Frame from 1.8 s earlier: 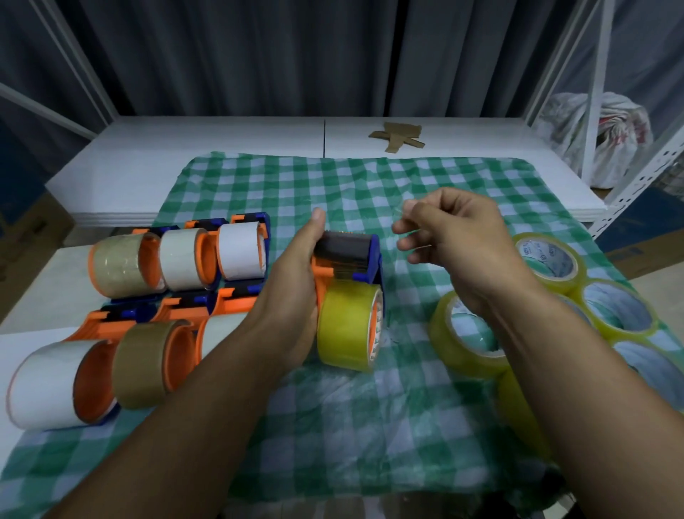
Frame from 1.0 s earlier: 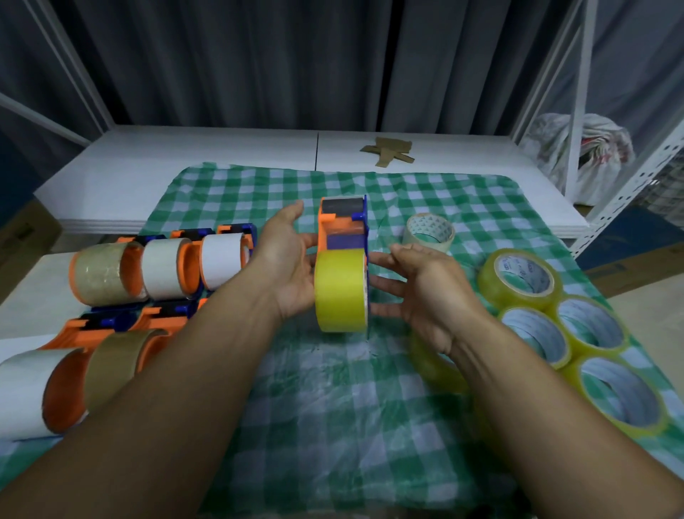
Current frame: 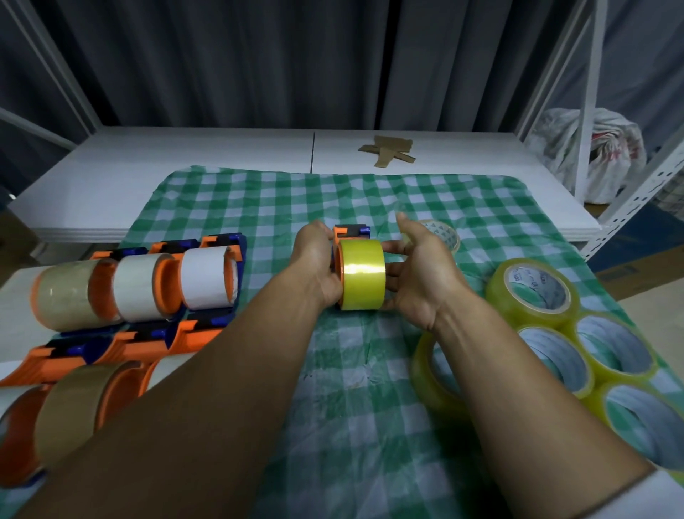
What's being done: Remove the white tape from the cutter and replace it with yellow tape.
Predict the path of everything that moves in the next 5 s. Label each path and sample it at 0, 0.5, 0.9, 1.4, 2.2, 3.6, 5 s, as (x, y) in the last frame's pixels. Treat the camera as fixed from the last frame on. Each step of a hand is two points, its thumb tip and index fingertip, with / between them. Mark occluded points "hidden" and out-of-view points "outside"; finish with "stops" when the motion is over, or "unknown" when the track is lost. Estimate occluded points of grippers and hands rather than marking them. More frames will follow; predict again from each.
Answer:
small scrap of clear tape: hidden hidden (367, 214) (325, 276) (314, 270) (406, 307) hidden
left hand: (337, 240)/(358, 249) (334, 240)/(355, 248) (356, 228)/(359, 253) (317, 270)/(318, 277) (301, 289)/(306, 279) (400, 314)/(407, 300) outside
right hand: (391, 214)/(372, 246) (391, 215)/(372, 246) (376, 213)/(394, 219) (330, 243)/(356, 247) (323, 279)/(328, 279) (418, 307)/(420, 307) outside

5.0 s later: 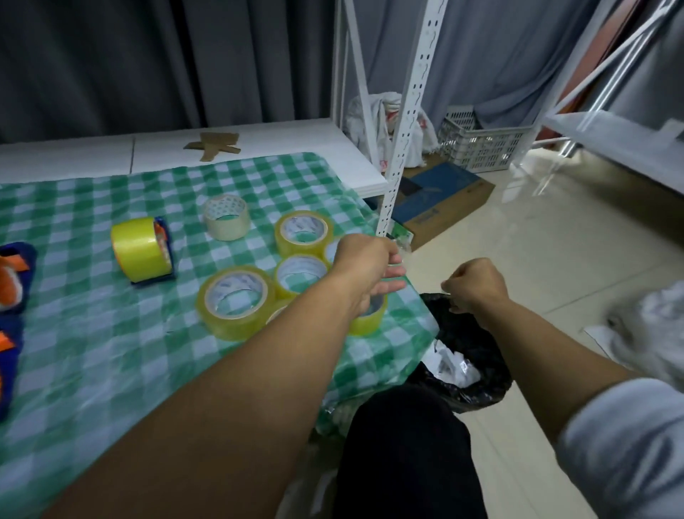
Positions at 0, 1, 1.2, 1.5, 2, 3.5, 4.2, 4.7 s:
orange and blue tape cutter: (5, 358) (5, 358) (5, 358) (5, 358) (5, 358) (87, 349) (111, 240) (106, 241)
white tape roll: outside outside outside outside outside (14, 354) (82, 278) (90, 281)
left hand: (395, 251)/(399, 253) (404, 250)/(411, 250) (399, 249)/(407, 250) (380, 248)/(387, 250) (220, 243)/(227, 243) outside (1, 254)/(34, 254) (8, 269)/(44, 254)
right hand: (452, 290)/(453, 295) (496, 299)/(494, 296) (486, 296)/(490, 294) (454, 279)/(461, 277) (281, 223)/(287, 226) outside (26, 281)/(44, 239) (57, 229)/(62, 258)

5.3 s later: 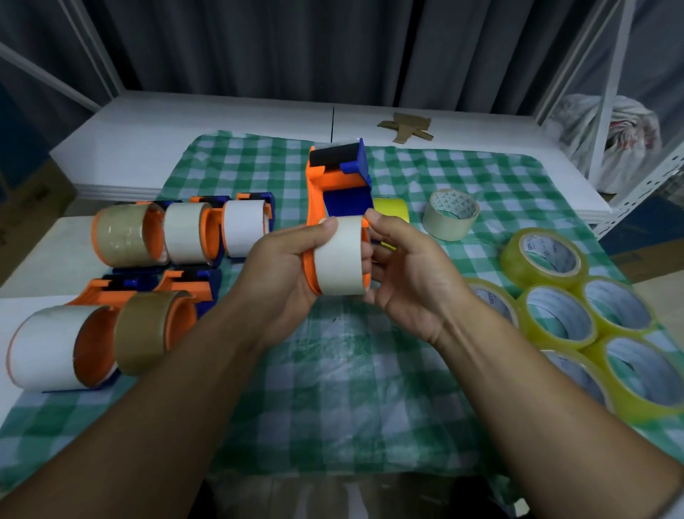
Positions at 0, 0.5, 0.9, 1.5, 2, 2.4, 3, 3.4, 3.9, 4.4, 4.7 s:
orange and blue tape cutter: (338, 212) (340, 207) (335, 205) (320, 202) (320, 209) (334, 207) (339, 211) (328, 215) (324, 215) (336, 230) (330, 228)
white tape roll: (341, 256) (342, 251) (348, 250) (359, 242) (377, 239) (455, 218) (454, 247) (452, 251) (457, 256) (478, 264) (478, 264)
translucent yellow tape roll: (492, 306) (492, 306) (492, 306) (492, 306) (492, 306) (492, 306) (492, 306) (492, 306) (492, 306) (475, 333) (475, 331)
left hand: (331, 224)/(363, 233) (332, 211)/(371, 231) (328, 225)/(364, 224) (332, 221)/(350, 217) (330, 207)/(338, 219) (352, 206)/(356, 218) (347, 222)/(358, 224) (334, 229)/(342, 230) (329, 231)/(337, 229) (345, 254)/(351, 253) (335, 263)/(343, 253)
right hand: (363, 216)/(353, 235) (354, 217)/(329, 234) (356, 218)/(325, 231) (367, 215)/(343, 218) (377, 217)/(363, 215) (445, 190)/(459, 196) (421, 237)/(454, 227) (411, 248)/(458, 230) (451, 243)/(471, 242) (427, 302)/(454, 296) (435, 295)/(452, 286)

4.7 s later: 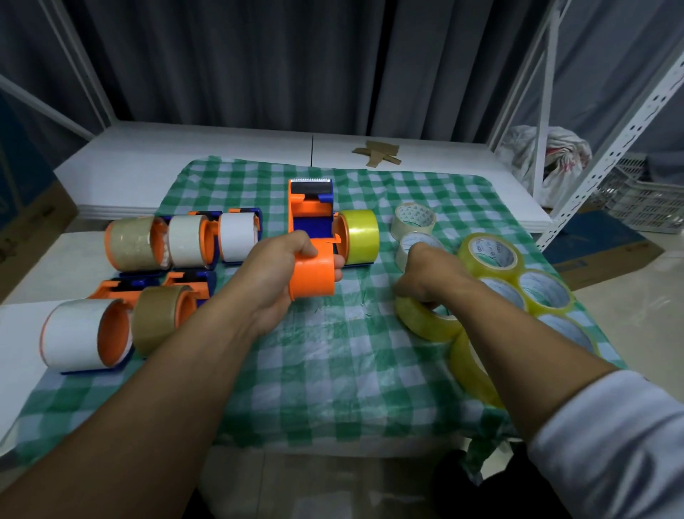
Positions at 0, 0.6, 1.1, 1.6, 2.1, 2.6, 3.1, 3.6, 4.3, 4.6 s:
orange and blue tape cutter: (311, 237) (307, 236) (308, 229) (285, 218) (274, 216) (289, 217) (290, 215) (283, 213) (292, 224) (303, 227)
translucent yellow tape roll: (430, 310) (398, 260) (358, 256) (336, 253) (330, 241) (330, 240) (314, 246) (309, 241) (301, 252) (309, 259)
left hand: (314, 254)/(321, 248) (323, 253)/(327, 250) (336, 242)/(335, 232) (322, 228)/(316, 221) (288, 206)/(293, 210) (290, 215)/(290, 221) (276, 196)/(310, 213) (272, 188)/(303, 206) (272, 190)/(319, 216) (280, 193)/(327, 214)
right hand: (398, 286)/(411, 277) (379, 216)/(383, 219) (355, 206)/(352, 215) (352, 216)/(348, 217) (338, 250)/(339, 205) (344, 257)/(339, 206) (322, 268)/(321, 217) (321, 253)/(315, 215) (316, 246)/(320, 203) (307, 256)/(307, 241)

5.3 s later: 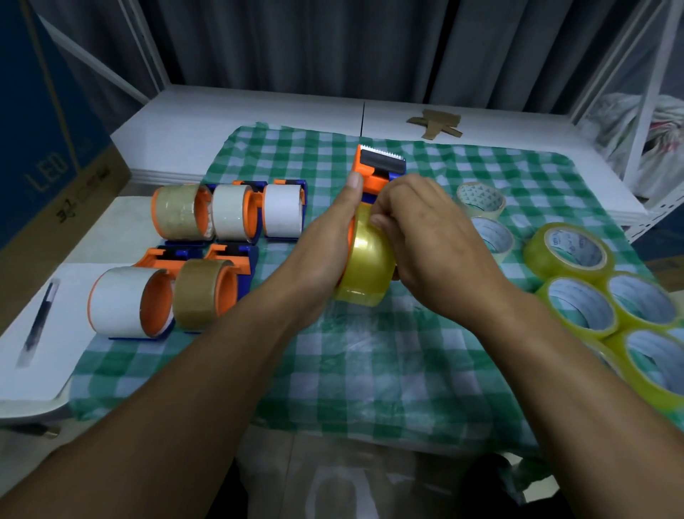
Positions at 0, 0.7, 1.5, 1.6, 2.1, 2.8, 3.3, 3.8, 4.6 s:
orange and blue tape cutter: (370, 214) (389, 222) (396, 228) (394, 230) (389, 233) (386, 248) (385, 251) (391, 252) (387, 256)
translucent yellow tape roll: (368, 257) (383, 263) (389, 272) (390, 275) (384, 278) (375, 292) (369, 294) (373, 295) (370, 300)
left hand: (358, 177)/(395, 210) (402, 259)/(415, 253) (403, 243)/(417, 257) (399, 236)/(417, 251) (406, 231)/(413, 263) (398, 228)/(409, 275) (399, 235)/(401, 276) (397, 240)/(405, 283) (407, 242)/(401, 283)
right hand: (377, 210)/(381, 219) (416, 178)/(419, 190) (422, 169)/(425, 184) (419, 172)/(422, 187) (413, 177)/(420, 191) (419, 184)/(422, 200) (419, 195)/(434, 213) (420, 196)/(429, 211) (407, 184)/(424, 215)

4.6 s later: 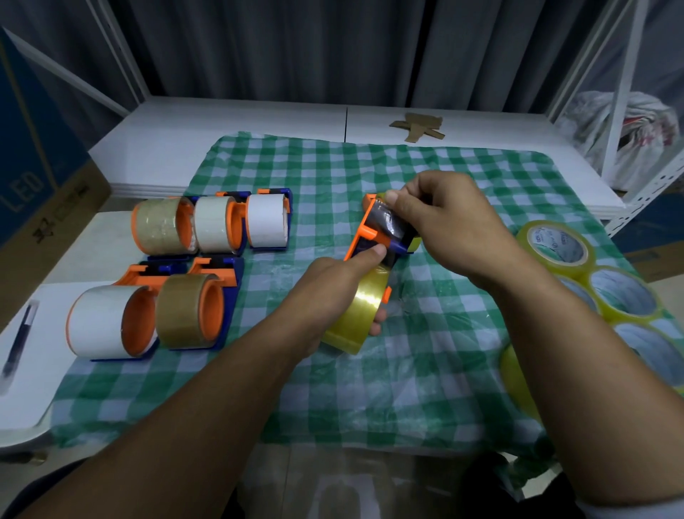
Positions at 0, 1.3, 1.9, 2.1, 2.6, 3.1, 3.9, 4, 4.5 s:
orange and blue tape cutter: (372, 262) (372, 263) (369, 260) (372, 262) (383, 263) (391, 269) (394, 263) (392, 262) (378, 280)
translucent yellow tape roll: (356, 308) (354, 308) (352, 304) (357, 305) (370, 307) (379, 312) (379, 306) (379, 302) (371, 316)
left hand: (390, 248)/(387, 289) (393, 252)/(386, 287) (389, 261)/(384, 289) (393, 269)/(389, 295) (405, 266)/(403, 294) (420, 282)/(415, 301) (384, 244)/(405, 277) (377, 240)/(402, 265) (363, 216)/(372, 232)
right hand: (387, 190)/(406, 220) (384, 204)/(396, 218) (391, 198)/(400, 211) (396, 197)/(406, 211) (411, 181)/(418, 195) (423, 166)/(430, 185) (426, 174)/(429, 185) (424, 170)/(427, 181) (395, 184)/(403, 197)

